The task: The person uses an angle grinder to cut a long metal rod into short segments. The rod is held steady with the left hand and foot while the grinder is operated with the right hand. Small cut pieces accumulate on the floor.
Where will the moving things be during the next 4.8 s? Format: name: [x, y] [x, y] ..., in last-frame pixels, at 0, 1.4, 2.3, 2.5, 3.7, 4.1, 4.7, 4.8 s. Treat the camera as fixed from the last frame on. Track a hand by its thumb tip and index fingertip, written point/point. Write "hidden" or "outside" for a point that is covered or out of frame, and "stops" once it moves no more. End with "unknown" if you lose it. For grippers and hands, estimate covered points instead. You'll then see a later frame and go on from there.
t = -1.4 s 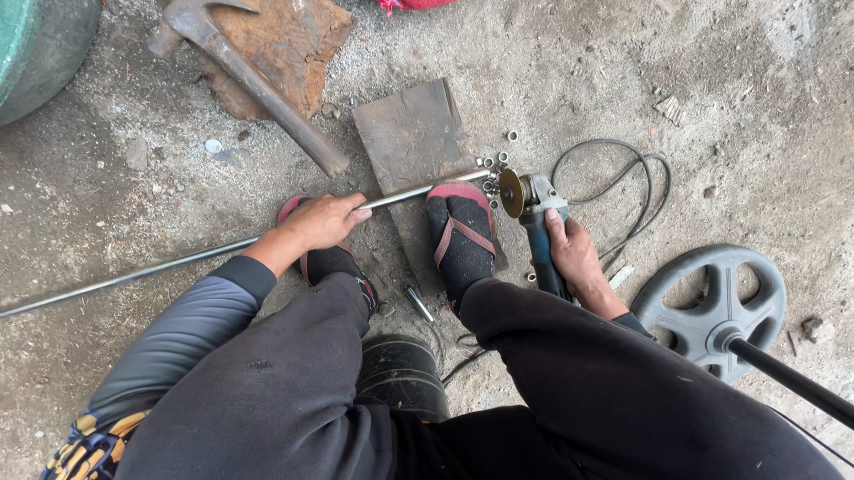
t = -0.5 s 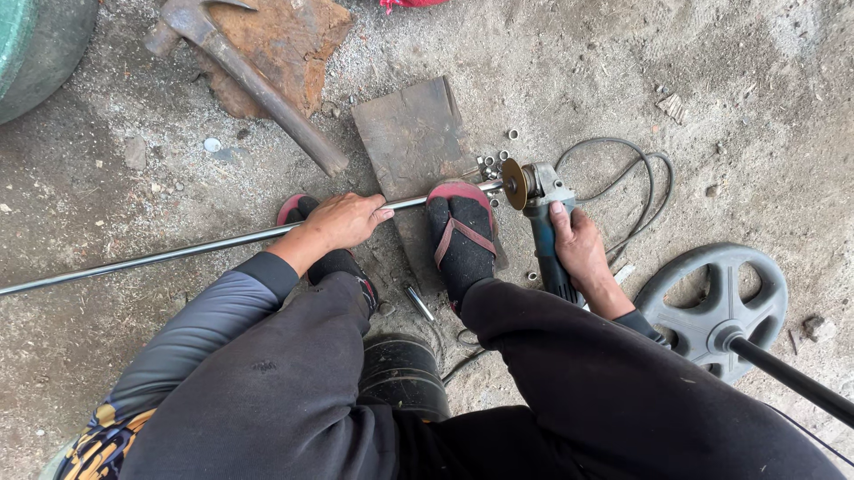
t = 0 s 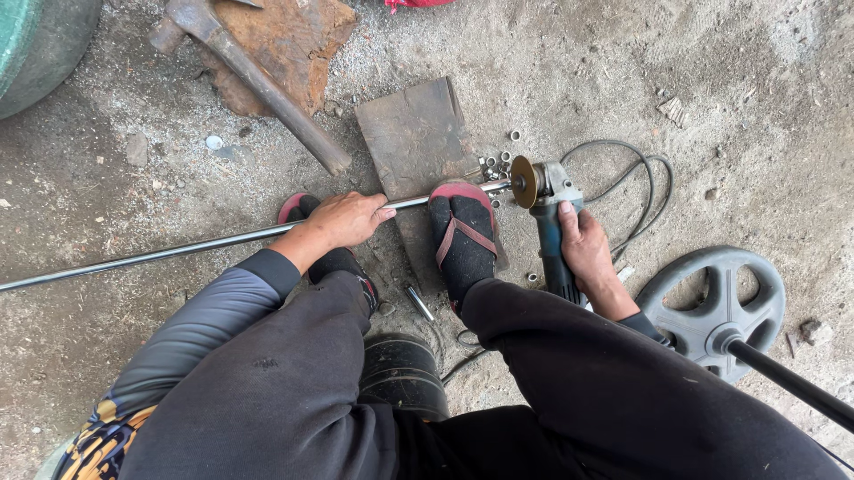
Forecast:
left hand: [394, 210]/[378, 211] [382, 209]/[368, 217] [373, 212]/[358, 216] [374, 214]/[360, 215] [377, 216]/[360, 214] [375, 215]/[363, 211] stops

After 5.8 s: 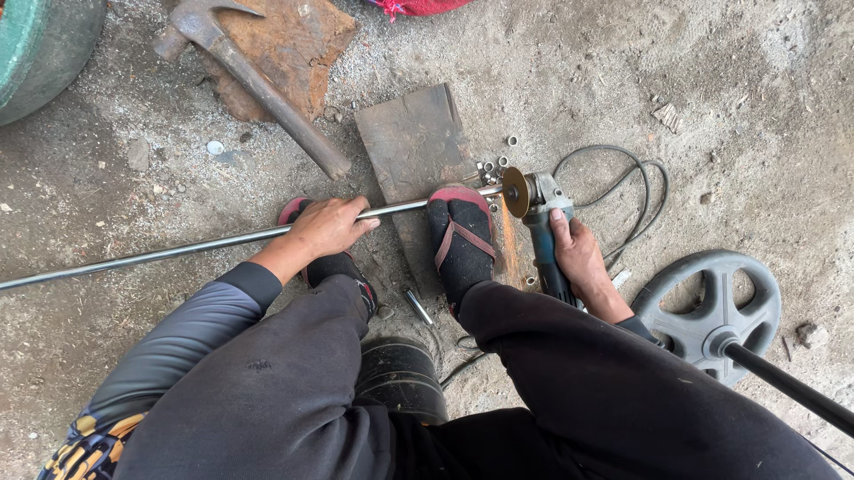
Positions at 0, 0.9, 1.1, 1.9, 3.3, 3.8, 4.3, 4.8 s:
left hand: [375, 221]/[362, 214] [376, 222]/[365, 215] [375, 222]/[365, 213] [377, 218]/[367, 211] [384, 212]/[383, 206] [384, 212]/[383, 207] [385, 213]/[376, 213] [386, 212]/[369, 215]

